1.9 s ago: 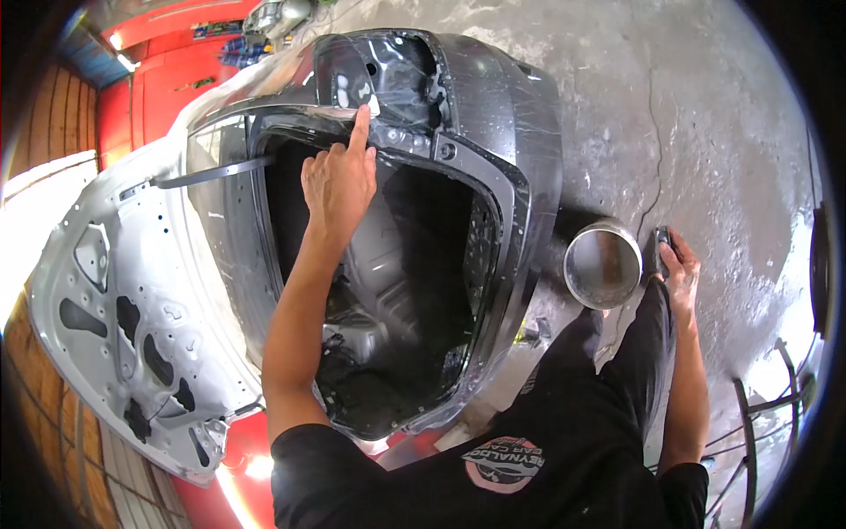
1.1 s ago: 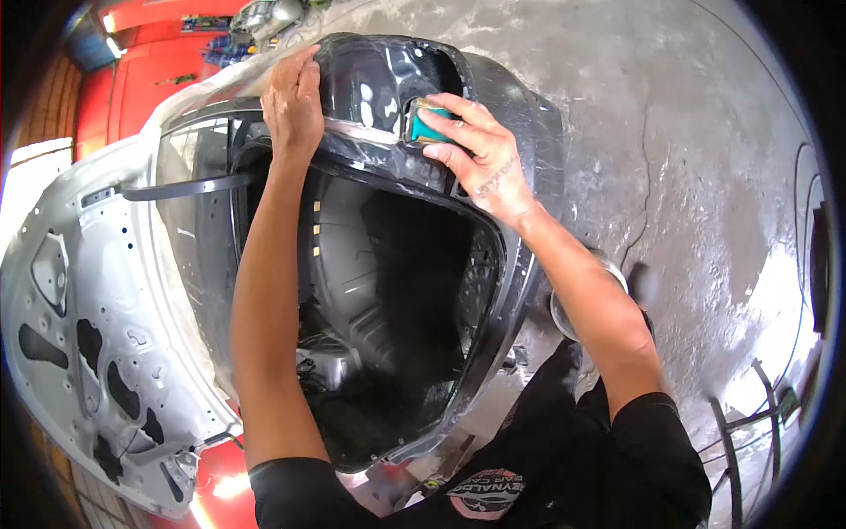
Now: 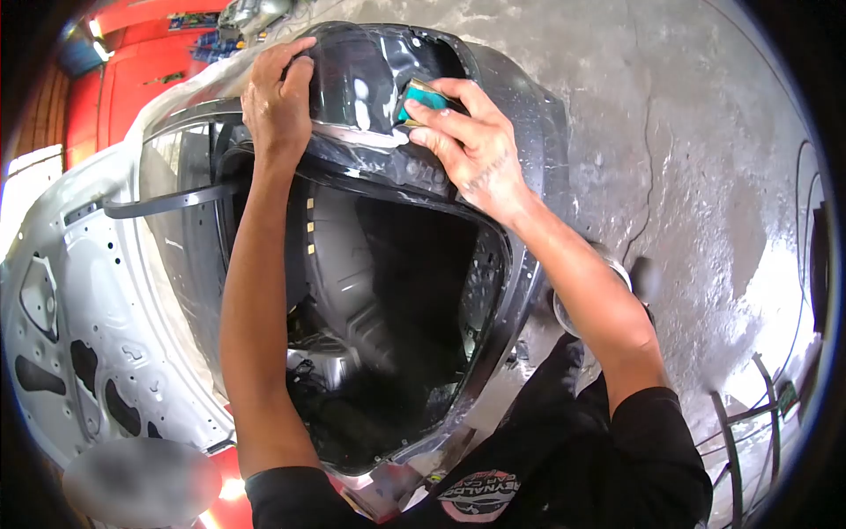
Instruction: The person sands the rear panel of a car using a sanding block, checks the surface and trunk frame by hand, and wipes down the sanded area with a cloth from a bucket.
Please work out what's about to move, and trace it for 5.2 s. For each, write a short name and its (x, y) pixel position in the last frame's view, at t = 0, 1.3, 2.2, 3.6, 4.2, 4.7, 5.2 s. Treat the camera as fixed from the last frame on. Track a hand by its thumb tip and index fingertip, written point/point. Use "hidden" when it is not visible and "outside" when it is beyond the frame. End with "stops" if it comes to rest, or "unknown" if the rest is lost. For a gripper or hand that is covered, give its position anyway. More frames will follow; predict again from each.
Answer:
teal sanding block wrapped in sandpaper: (422, 104) (418, 97) (419, 111) (415, 94) (393, 101) (376, 92) (362, 88)
right hand: (416, 136)/(411, 106) (420, 127)/(413, 114) (424, 141)/(410, 121) (417, 124)/(404, 109) (393, 136)/(381, 114) (382, 126)/(365, 102) (378, 123)/(358, 103)

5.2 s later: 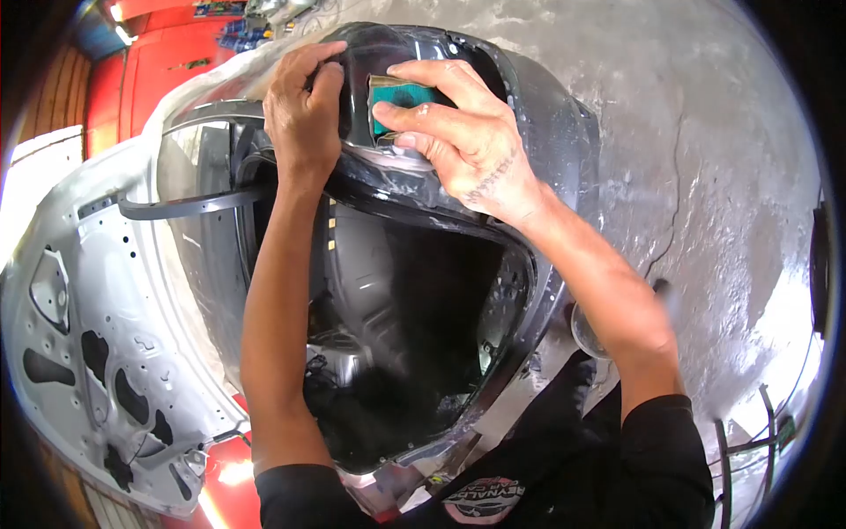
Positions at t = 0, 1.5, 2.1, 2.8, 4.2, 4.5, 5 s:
teal sanding block wrapped in sandpaper: (398, 107) (429, 132) (429, 135) (515, 176) (710, 355) (717, 354) (714, 368)
left hand: (330, 71)/(338, 52) (330, 65)/(339, 46) (329, 67)/(338, 47) (334, 62)/(343, 35) (464, 244)/(459, 176) (445, 146)/(445, 96) (443, 195)/(435, 166)
right hand: (414, 148)/(393, 125) (428, 166)/(413, 141) (427, 175)/(418, 142) (515, 203)/(513, 176) (707, 357)/(711, 346) (715, 356)/(719, 346) (712, 369)/(717, 360)

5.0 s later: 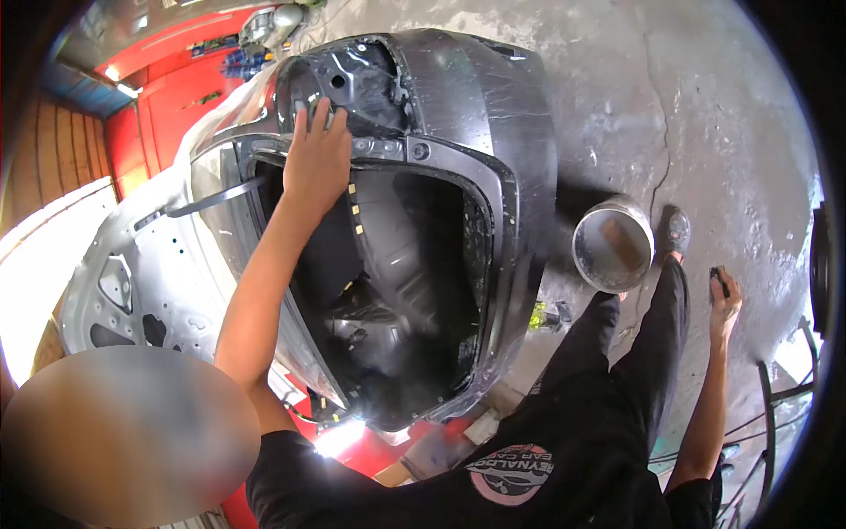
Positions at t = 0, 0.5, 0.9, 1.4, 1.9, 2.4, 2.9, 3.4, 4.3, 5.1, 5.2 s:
teal sanding block wrapped in sandpaper: (719, 279) (708, 270) (544, 204) (297, 135) (311, 128) (343, 125) (350, 134) (366, 132) (360, 145) (366, 140) (371, 137)
left hand: (345, 147)/(340, 132) (327, 134)/(324, 108) (386, 163)/(376, 141) (272, 146)/(262, 132) (273, 154)/(259, 135) (275, 153)/(259, 134) stops
right hand: (716, 281)/(722, 270) (706, 272)/(710, 261) (540, 215)/(548, 191) (316, 147)/(290, 146) (324, 142)/(304, 139) (348, 144)/(343, 131) (340, 103)/(338, 111) (355, 133)/(365, 124) (348, 144)/(355, 131) (350, 141)/(369, 117) (357, 125)/(367, 112)

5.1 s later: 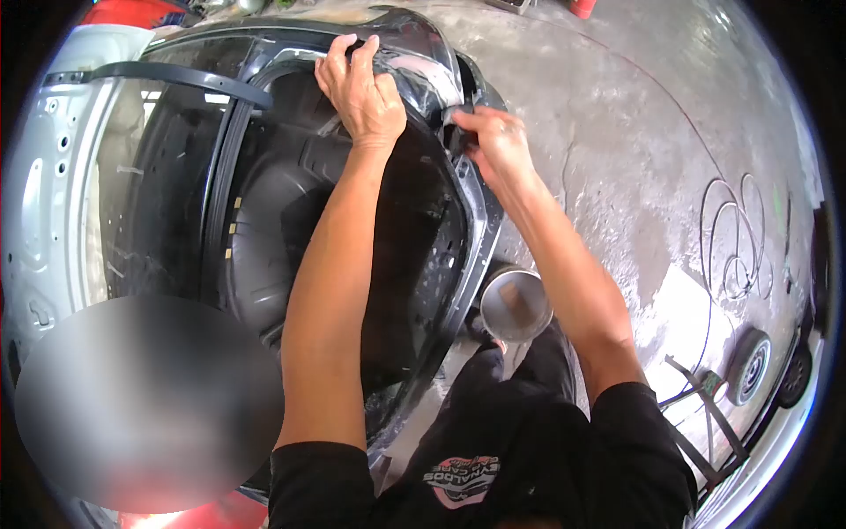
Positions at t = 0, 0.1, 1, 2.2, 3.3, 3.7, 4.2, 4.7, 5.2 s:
teal sanding block wrapped in sandpaper: (457, 130) (456, 130) (458, 130) (530, 281) (504, 300) (506, 296) (513, 290) (510, 298) (540, 291)
left hand: (383, 69)/(380, 40) (381, 70)/(380, 40) (378, 70)/(377, 39) (455, 106)/(470, 54) (455, 59)/(443, 27) (465, 89)/(465, 69) (467, 142)/(483, 98) (471, 73)/(454, 40) (515, 304)/(512, 306)
right hand: (458, 120)/(461, 112) (461, 111)/(462, 107) (463, 113)/(463, 114) (547, 285)/(526, 283) (512, 303)/(503, 299) (514, 300)/(506, 297) (520, 295)/(511, 291) (515, 302)/(510, 294) (543, 297)/(540, 291)

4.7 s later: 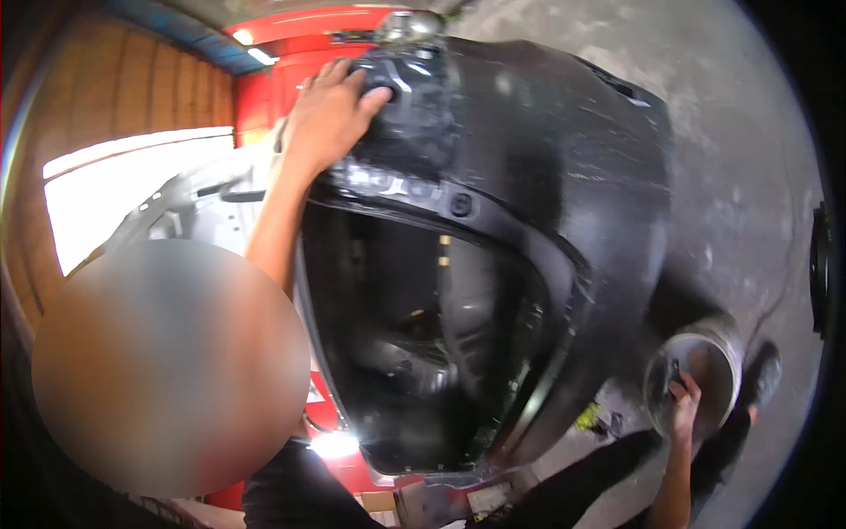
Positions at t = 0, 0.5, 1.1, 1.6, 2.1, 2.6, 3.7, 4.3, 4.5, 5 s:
teal sanding block wrapped in sandpaper: (674, 377) (711, 382) (697, 429) (745, 483) hidden hidden hidden hidden hidden hidden
left hand: (380, 91)/(354, 68) (690, 384)/(688, 385) (624, 378)/(603, 403) (277, 129)/(282, 131) (292, 118)/(284, 132) (280, 145)/(255, 131) (368, 178)/(313, 163) (369, 193)/(312, 166) (387, 216)/(335, 180) (372, 187)/(315, 165)
right hand: (675, 387)/(679, 370) (707, 394)/(715, 379) (696, 437)/(699, 423) (734, 506)/(756, 465) unknown

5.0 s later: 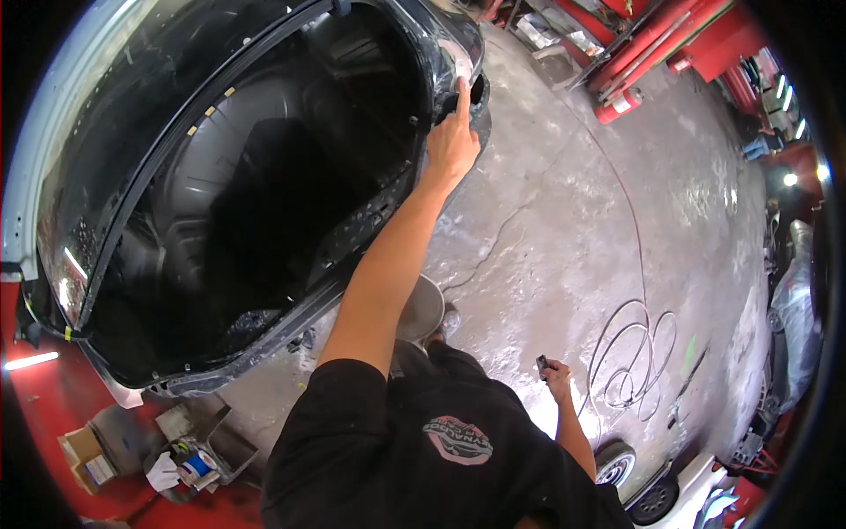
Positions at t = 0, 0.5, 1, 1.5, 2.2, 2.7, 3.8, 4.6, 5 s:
teal sanding block wrapped in sandpaper: (542, 365) (544, 357) (541, 360) (535, 345) (497, 307) (461, 368) (401, 355) (407, 319) hidden
left hand: (469, 132)/(456, 81) (475, 130)/(452, 77) (476, 108)/(460, 56) (443, 236)/(438, 233) (302, 379)/(299, 373) (161, 423)/(140, 414) (232, 406)/(233, 402) (375, 327)/(374, 315) (332, 359)/(331, 355)
right hand: (543, 369)/(542, 361) (546, 361)/(544, 352) (543, 363)/(541, 356) (537, 348)/(535, 343) (497, 311)/(493, 305) (459, 371)/(460, 364) (402, 356)/(402, 351) (406, 324)/(407, 313) (381, 361)/(381, 352)

